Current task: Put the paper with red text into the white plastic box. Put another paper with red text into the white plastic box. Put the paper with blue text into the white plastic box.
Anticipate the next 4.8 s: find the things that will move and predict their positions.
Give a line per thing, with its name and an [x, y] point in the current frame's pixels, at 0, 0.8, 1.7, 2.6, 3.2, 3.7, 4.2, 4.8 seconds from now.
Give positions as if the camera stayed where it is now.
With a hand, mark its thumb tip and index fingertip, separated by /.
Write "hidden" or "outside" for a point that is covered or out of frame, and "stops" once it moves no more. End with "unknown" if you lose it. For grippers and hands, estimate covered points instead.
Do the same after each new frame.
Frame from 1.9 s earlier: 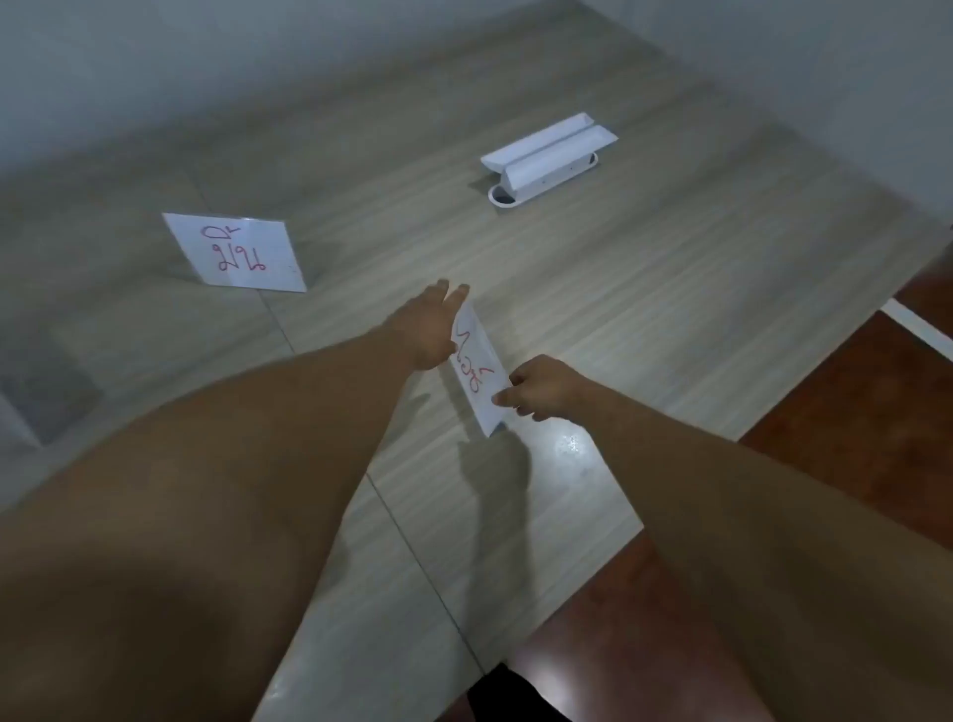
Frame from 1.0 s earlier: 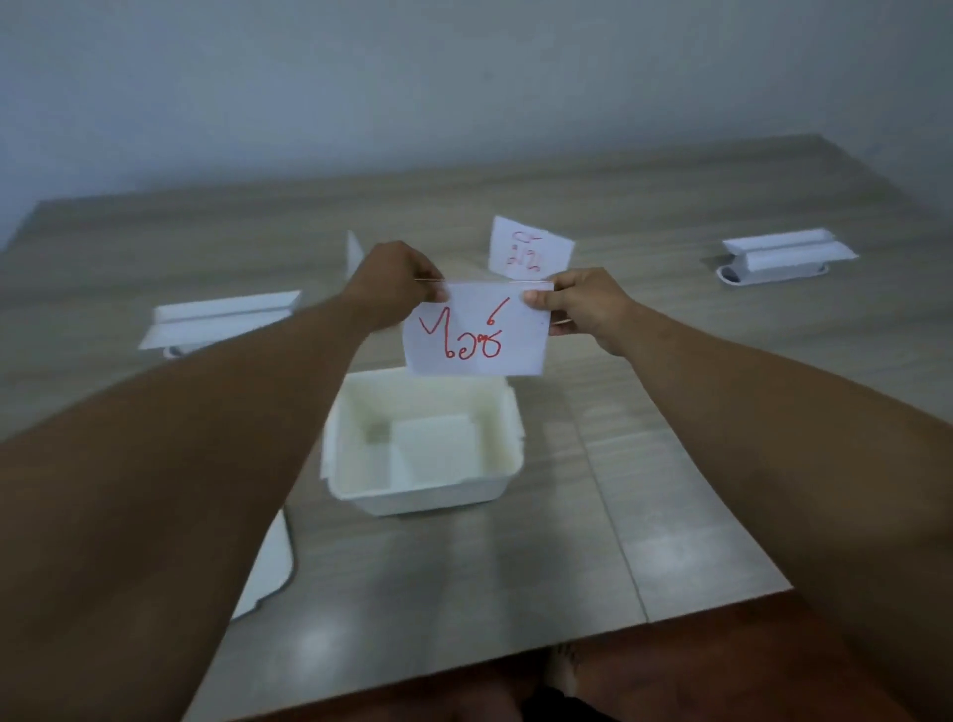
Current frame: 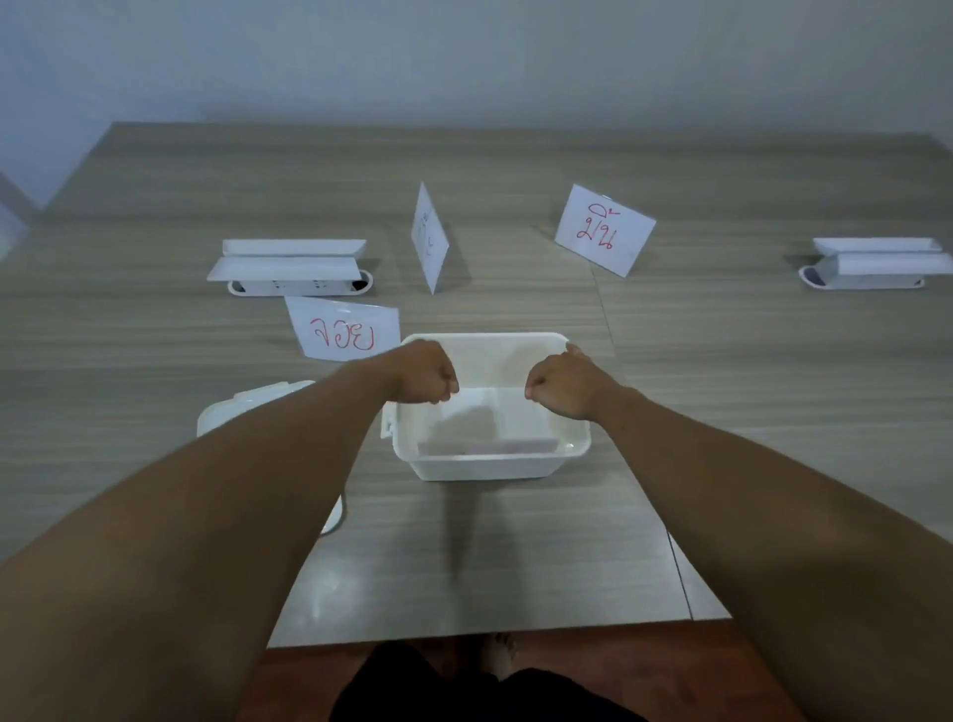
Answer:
paper card with red text จอย: [344, 330] [344, 327] [469, 366] [487, 450] [487, 450] [487, 450] [487, 450] hidden
paper card with blue text: [429, 237] [429, 237] [429, 237] [429, 237] [429, 237] [426, 226] [472, 232] [480, 433]
left hand: [443, 390]/[451, 395] [313, 313]/[305, 317] [435, 347]/[411, 340] [433, 421]/[442, 424] [390, 213]/[385, 224] [410, 204]/[413, 184] [443, 190]/[435, 181] [434, 413]/[435, 410]
right hand: [536, 384]/[532, 403] [378, 320]/[376, 321] [512, 339]/[507, 334] [529, 424]/[520, 421] [455, 241]/[460, 251] [467, 218]/[463, 227] [532, 187]/[525, 188] [534, 407]/[531, 402]

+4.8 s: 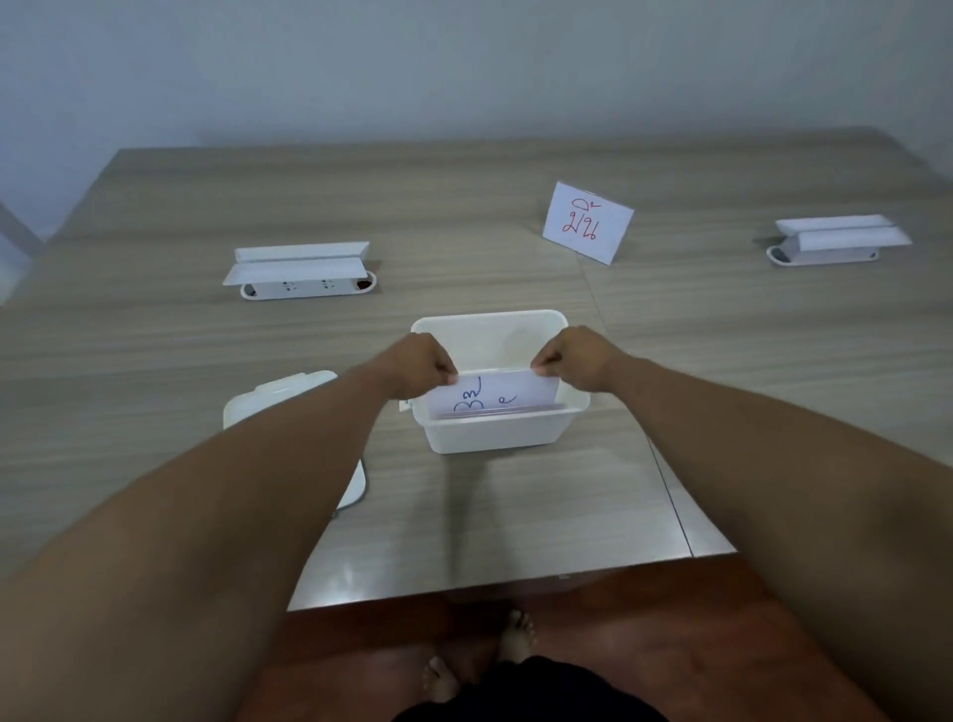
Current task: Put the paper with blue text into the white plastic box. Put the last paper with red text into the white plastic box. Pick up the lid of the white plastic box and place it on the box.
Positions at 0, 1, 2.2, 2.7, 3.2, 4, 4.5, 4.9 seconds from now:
paper card with red text มิ้น: [587, 222] [587, 222] [598, 220] [549, 259] [487, 393] [496, 405] stops
white plastic box lid: [283, 405] [283, 405] [283, 405] [283, 405] [283, 405] [283, 405] [264, 447] [278, 453]
left hand: [451, 380]/[450, 380] [542, 200]/[534, 206] [595, 192]/[583, 191] [525, 234]/[518, 225] [455, 387]/[453, 379] [325, 344]/[327, 356] [196, 429]/[199, 438] [215, 469]/[224, 478]
right hand: [540, 370]/[536, 368] [641, 229]/[628, 223] [643, 203]/[647, 218] [609, 221]/[606, 231] [538, 373]/[543, 374] [451, 316]/[447, 327] [329, 401]/[330, 393] [345, 445]/[351, 448]

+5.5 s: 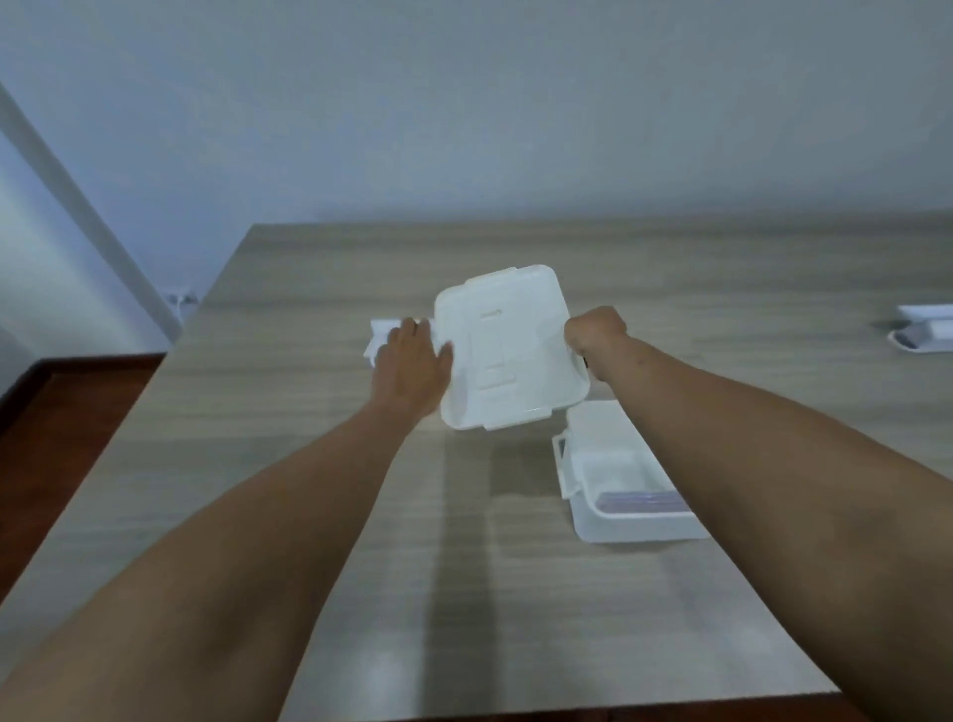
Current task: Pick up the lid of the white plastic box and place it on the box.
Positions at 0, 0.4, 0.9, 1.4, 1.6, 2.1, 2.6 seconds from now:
white plastic box lid: [509, 348] [683, 268] [754, 278] [689, 418] [686, 456] [673, 444] [672, 442]
left hand: [444, 340]/[425, 332] [636, 332]/[628, 298] [675, 300]/[660, 292] [605, 426]/[574, 450] [598, 453]/[563, 471] [596, 448]/[575, 464] [588, 444]/[573, 449]
right hand: [572, 336]/[571, 334] [743, 276]/[731, 264] [826, 282]/[809, 300] [746, 402]/[754, 422] [752, 444]/[762, 463] [740, 436]/[728, 444] [732, 431]/[736, 444]

